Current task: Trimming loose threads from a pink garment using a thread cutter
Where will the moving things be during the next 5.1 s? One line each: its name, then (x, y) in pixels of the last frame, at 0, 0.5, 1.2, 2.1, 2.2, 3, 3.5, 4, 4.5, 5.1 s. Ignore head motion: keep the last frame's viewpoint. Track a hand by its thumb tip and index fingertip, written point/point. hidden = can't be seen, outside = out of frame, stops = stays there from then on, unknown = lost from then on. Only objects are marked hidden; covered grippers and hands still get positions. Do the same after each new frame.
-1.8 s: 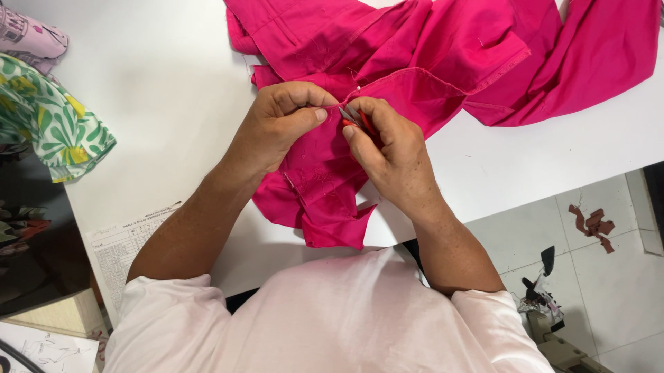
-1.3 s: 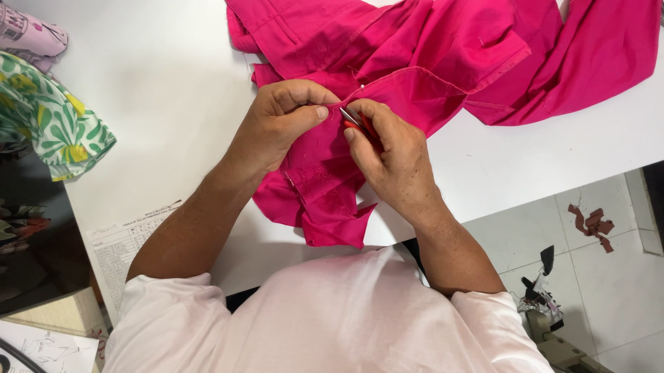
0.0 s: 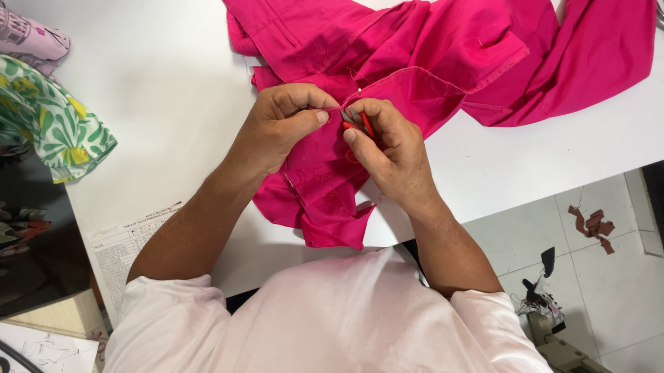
red-handled thread cutter: (359, 126) (358, 126) (359, 126) (362, 137) (375, 129) (361, 124) stops
right hand: (342, 133)/(341, 120) (346, 127)/(347, 110) (350, 131)/(360, 102) (355, 134)/(360, 96) (367, 123)/(371, 87) (354, 129)/(349, 115) stops

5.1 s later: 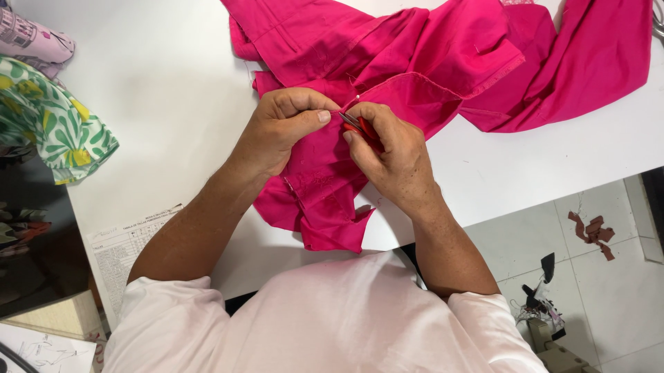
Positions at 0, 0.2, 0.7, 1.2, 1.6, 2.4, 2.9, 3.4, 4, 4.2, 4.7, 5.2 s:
red-handled thread cutter: (359, 127) (359, 127) (360, 128) (360, 126) (363, 124) (373, 136) (379, 127) (372, 127) (364, 129) stops
right hand: (349, 131)/(348, 116) (350, 130)/(349, 118) (349, 133)/(347, 116) (347, 131)/(351, 104) (353, 129)/(359, 101) (361, 135)/(371, 102) (362, 129)/(368, 101) (361, 134)/(359, 117) (357, 134)/(353, 121) stops

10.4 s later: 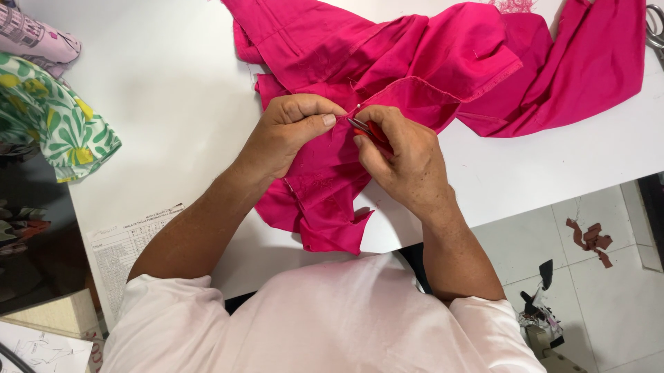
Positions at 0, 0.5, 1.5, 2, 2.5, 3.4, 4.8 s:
bright pink garment: (402, 87) (402, 86) (401, 82) (401, 90) (394, 92) (394, 53) (396, 84)
red-handled thread cutter: (369, 133) (365, 133) (383, 121) (373, 130) (431, 70) (383, 93) (362, 127)
left hand: (336, 116)/(347, 108) (335, 117)/(346, 109) (338, 116)/(349, 110) (338, 118)/(349, 109) (335, 119)/(345, 113) (320, 107)/(334, 108) (328, 117)/(342, 111)
right hand: (360, 134)/(359, 118) (356, 135)/(355, 118) (373, 121)/(377, 97) (357, 126)/(359, 115) (411, 64)/(398, 67) (368, 106)/(366, 82) (355, 138)/(349, 123)

